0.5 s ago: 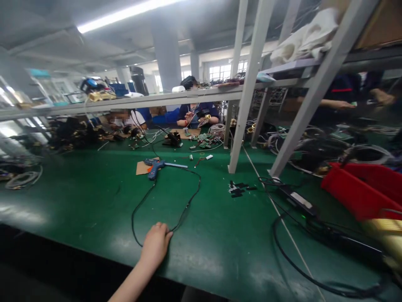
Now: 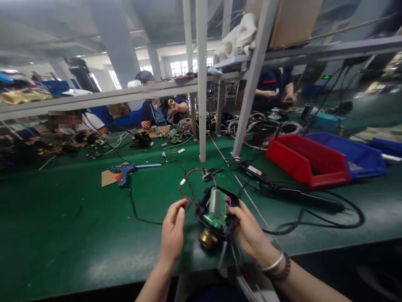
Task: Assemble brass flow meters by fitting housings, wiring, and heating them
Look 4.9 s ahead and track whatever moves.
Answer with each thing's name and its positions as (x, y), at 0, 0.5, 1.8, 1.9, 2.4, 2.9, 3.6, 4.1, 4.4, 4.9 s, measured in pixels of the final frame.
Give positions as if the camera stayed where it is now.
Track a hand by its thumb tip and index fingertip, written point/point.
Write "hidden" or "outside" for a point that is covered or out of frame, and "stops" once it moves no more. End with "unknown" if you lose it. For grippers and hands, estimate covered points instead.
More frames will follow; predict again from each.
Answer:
brass flow meter with black housing and grey cables: (215, 218) (218, 220) (216, 225) (216, 226) (220, 216) (238, 227) (280, 216) (262, 234) (249, 247) (219, 246)
green circuit board with wires: (216, 207) (211, 205) (212, 208) (214, 209) (175, 193) (190, 221) (205, 227) (198, 200) (204, 196) (205, 201)
left hand: (182, 208)/(187, 201) (205, 216)/(198, 197) (226, 234)/(223, 222) (225, 236)/(226, 227) (205, 206)/(201, 199) (218, 257)/(210, 219) (206, 231)/(210, 227) (197, 204)/(202, 204) (195, 196)/(204, 198) (200, 202)/(206, 203)
right hand: (228, 207)/(228, 200) (235, 232)/(233, 219) (228, 205)/(223, 211) (229, 205)/(222, 210) (227, 219)/(223, 212) (243, 210)/(237, 208) (281, 223)/(281, 217) unknown

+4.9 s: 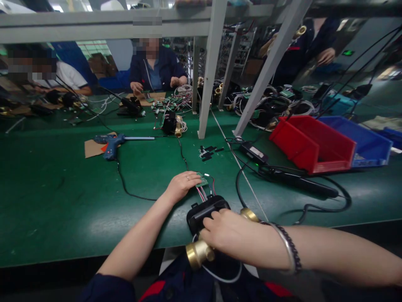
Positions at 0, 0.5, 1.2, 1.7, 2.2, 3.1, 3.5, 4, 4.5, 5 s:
brass flow meter with black housing and grey cables: (212, 226) (200, 215) (207, 215) stops
left hand: (195, 181)/(201, 182) (187, 185)/(199, 179) (198, 235)/(192, 202) (199, 235)/(193, 204) (201, 238)/(194, 204) (198, 235)/(193, 204) (203, 235)/(194, 202) (200, 235)/(194, 204) (202, 234)/(194, 204) (206, 233)/(192, 202)
right hand: (211, 238)/(212, 239) (208, 215)/(203, 209) (220, 237)/(225, 246) (212, 235)/(208, 237) (212, 249)/(206, 244) (214, 248)/(206, 245) (221, 239)/(215, 232) (207, 235)/(200, 235) (216, 245)/(204, 240) (216, 249)/(205, 245)

